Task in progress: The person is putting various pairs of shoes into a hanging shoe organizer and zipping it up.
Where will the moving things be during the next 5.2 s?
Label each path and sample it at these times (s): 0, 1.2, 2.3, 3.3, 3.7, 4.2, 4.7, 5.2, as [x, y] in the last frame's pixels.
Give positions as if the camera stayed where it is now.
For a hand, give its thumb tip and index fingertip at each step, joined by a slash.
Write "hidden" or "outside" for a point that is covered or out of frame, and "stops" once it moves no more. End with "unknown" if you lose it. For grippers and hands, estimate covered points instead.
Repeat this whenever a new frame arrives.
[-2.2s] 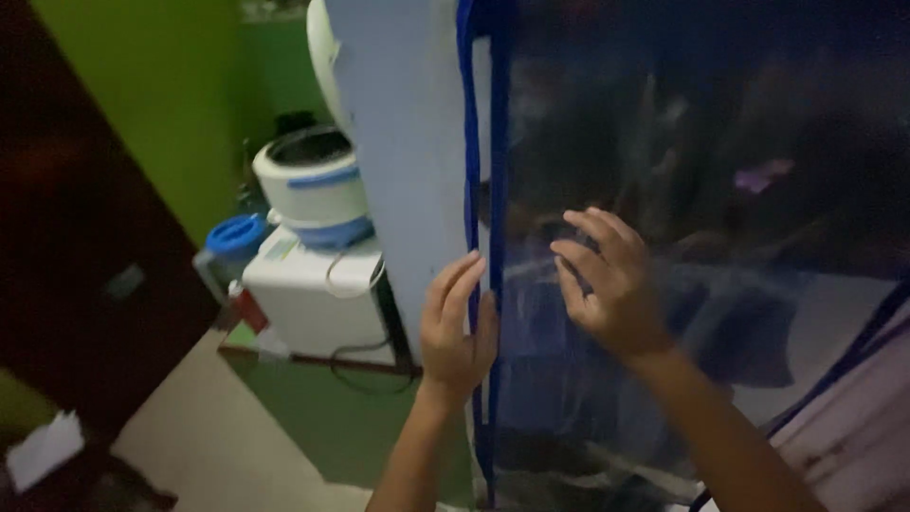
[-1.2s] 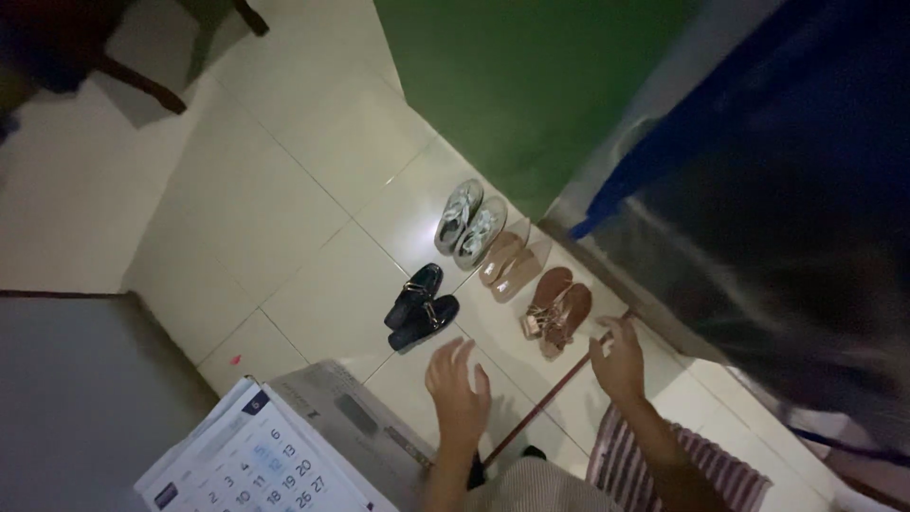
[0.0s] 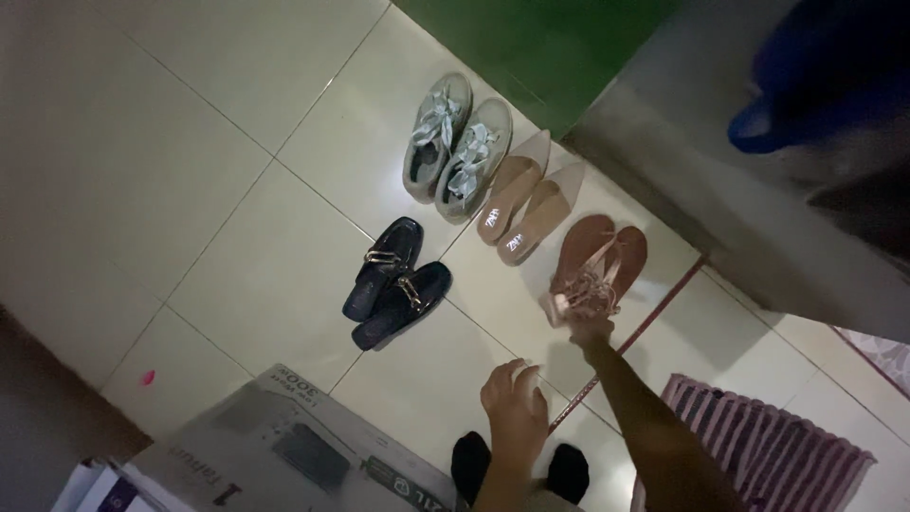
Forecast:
brown strappy sandal: [613, 274] outside hidden hidden hidden hidden hidden hidden
brown strappy sandal: [577, 266] outside hidden hidden hidden hidden hidden hidden
left hand: [534, 393]/[536, 369] outside unknown
right hand: [572, 309]/[569, 310] outside unknown

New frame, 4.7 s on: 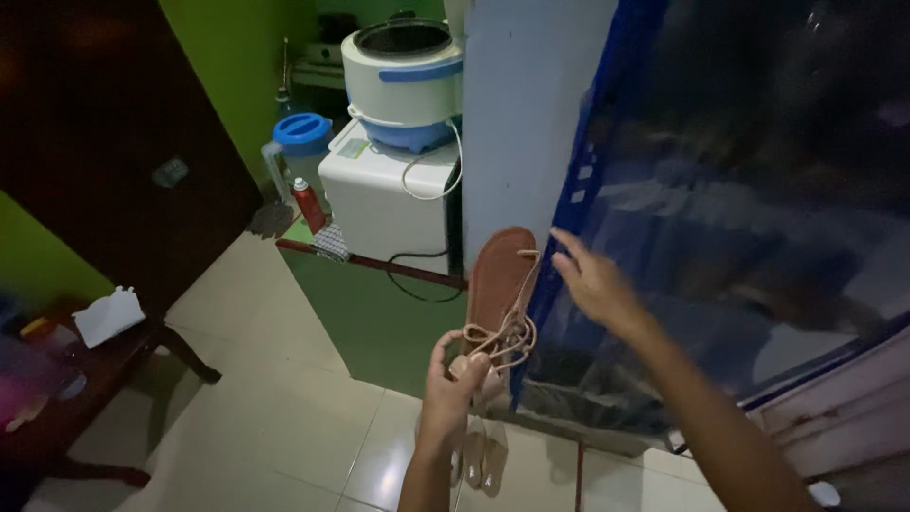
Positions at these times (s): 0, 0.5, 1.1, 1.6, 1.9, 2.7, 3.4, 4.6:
brown strappy sandal: [500, 302] [513, 289] [563, 231] [629, 234] [647, 246] [670, 243] stops
clear plastic shoe organizer cover with blue trim: [739, 228] [725, 224] [764, 217] [766, 229] [768, 233] [692, 280] stops
left hand: [484, 356]/[467, 333] [490, 343]/[479, 319] [531, 238]/[539, 227] [589, 223]/[590, 219] [605, 246]/[601, 232] [544, 247]/[545, 237] [453, 459]/[441, 446] outside
right hand: [558, 256]/[556, 229] [598, 251]/[581, 231] [604, 259]/[583, 244] [603, 276]/[588, 262] [601, 268]/[587, 258] [608, 308]/[610, 294] [564, 407]/[564, 388] outside

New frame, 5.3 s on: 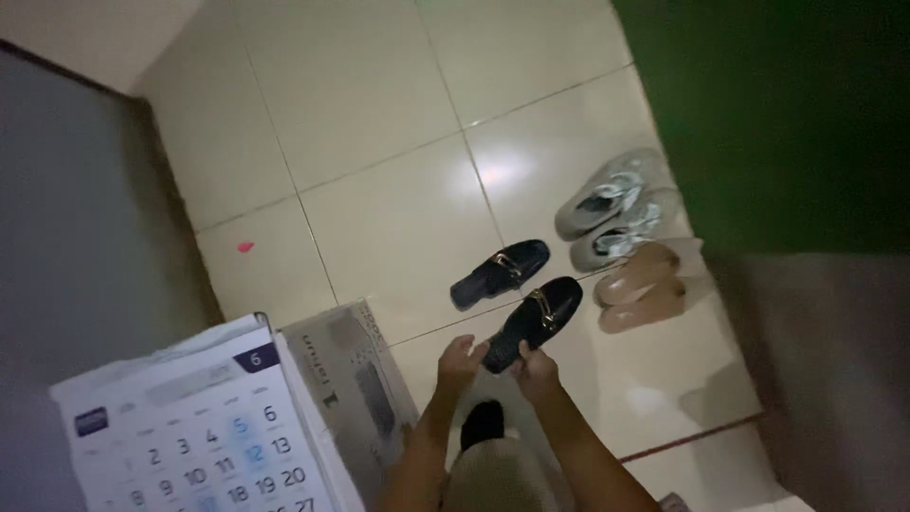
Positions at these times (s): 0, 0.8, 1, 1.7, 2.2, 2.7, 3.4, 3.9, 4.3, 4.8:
black loafer mule with gold buckle: [535, 323] outside hidden hidden hidden hidden hidden hidden hidden hidden
left hand: [486, 343]/[468, 339] outside unknown
right hand: [522, 334]/[509, 337] outside unknown

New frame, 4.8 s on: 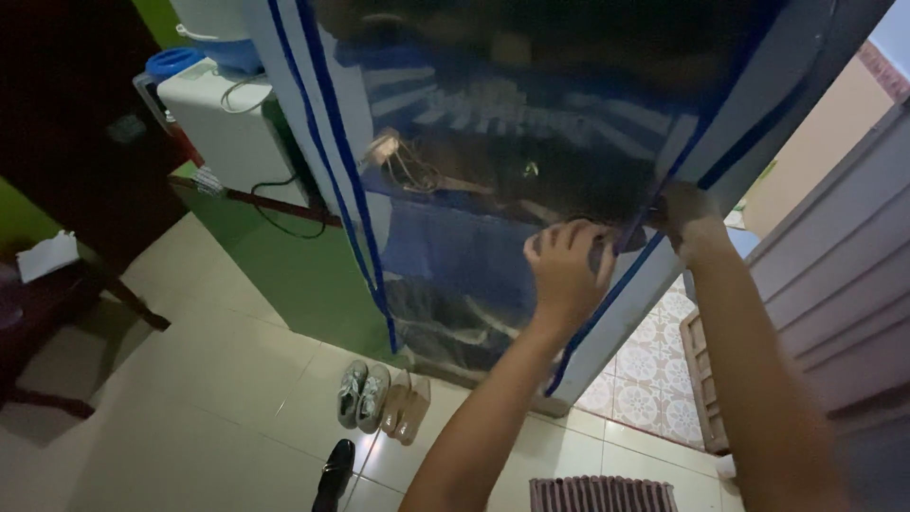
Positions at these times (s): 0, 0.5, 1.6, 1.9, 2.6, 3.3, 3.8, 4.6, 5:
black loafer mule with gold buckle: [576, 182] [596, 163] stops
black loafer mule with gold buckle: [334, 475] [334, 475] [334, 475] [334, 475] [343, 457] [267, 314] [250, 179] [277, 97] [337, 68]
clear plastic shoe organizer cover with blue trim: [505, 164] [516, 204] [516, 204] [516, 204] [516, 204] [516, 204] [516, 204] [605, 151] [589, 160]
left hand: [610, 252]/[599, 229] [485, 322]/[478, 336] outside/[281, 494] [320, 500]/[297, 498] [325, 493]/[308, 503] [241, 362]/[237, 360] [208, 234]/[202, 219] [246, 134]/[252, 141] [306, 87]/[325, 106]
right hand: [663, 175]/[641, 179] [564, 264]/[570, 281] [343, 454]/[342, 439] [349, 472]/[359, 475] [355, 462]/[357, 466] [306, 337]/[313, 349] [320, 133]/[323, 104] [332, 113]/[325, 97] [330, 104]/[316, 89]

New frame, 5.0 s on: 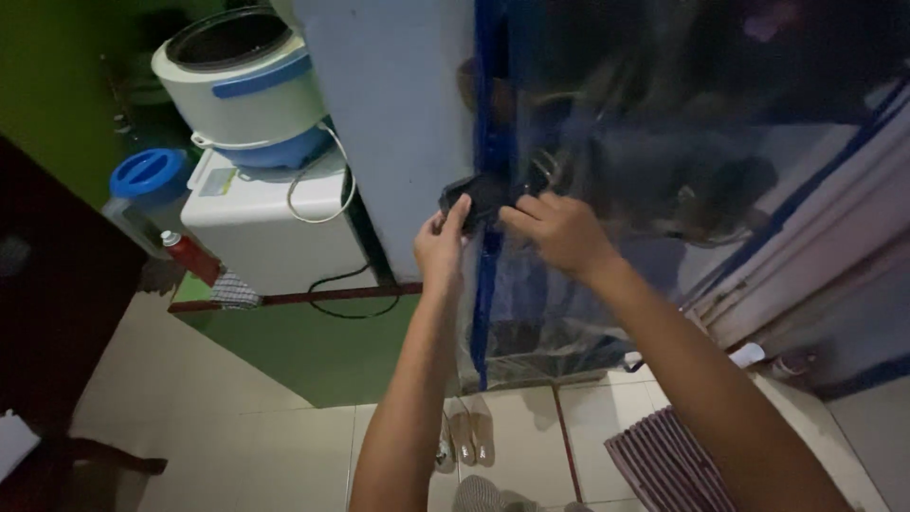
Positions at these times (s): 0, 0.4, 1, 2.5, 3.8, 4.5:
black loafer mule with gold buckle: [519, 185] [545, 179] [555, 177] hidden hidden hidden
clear plastic shoe organizer cover with blue trim: [661, 178] [657, 174] [656, 176] [614, 320] stops
left hand: [460, 202]/[454, 207] [478, 197]/[476, 221] [503, 183]/[501, 213] [385, 338]/[383, 331] [456, 489]/[448, 489] [455, 485]/[447, 482]
right hand: [524, 223]/[505, 212] [523, 226]/[510, 213] [525, 224]/[510, 211] [498, 307]/[495, 290] [468, 465]/[455, 449] [464, 458]/[453, 446]

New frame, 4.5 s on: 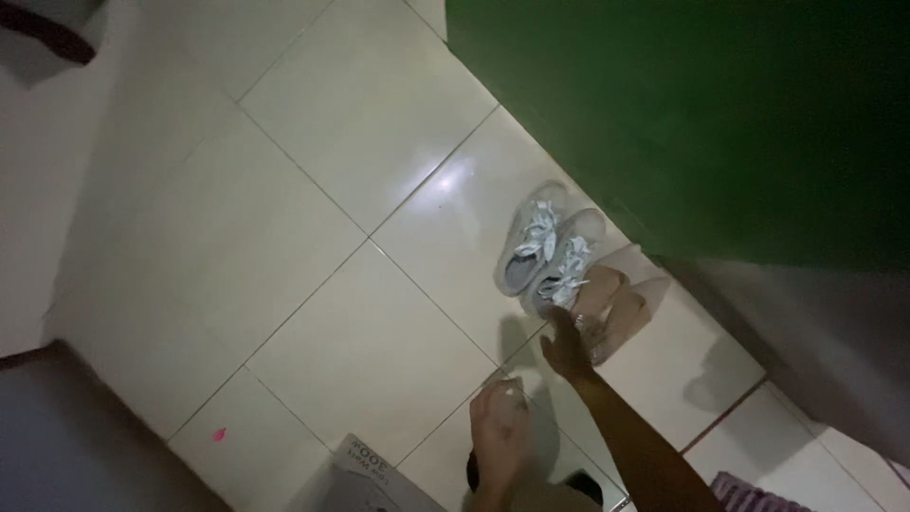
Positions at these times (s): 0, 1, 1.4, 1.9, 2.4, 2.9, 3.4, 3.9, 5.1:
tan pointed shoe with clear toe: [627, 320] [625, 332] [667, 450] hidden hidden hidden outside hidden hidden
left hand: [522, 406]/[512, 383] [541, 405]/[548, 388] outside/[616, 435] unknown
right hand: [540, 343]/[540, 315] [597, 392]/[613, 365] outside/[694, 483] unknown

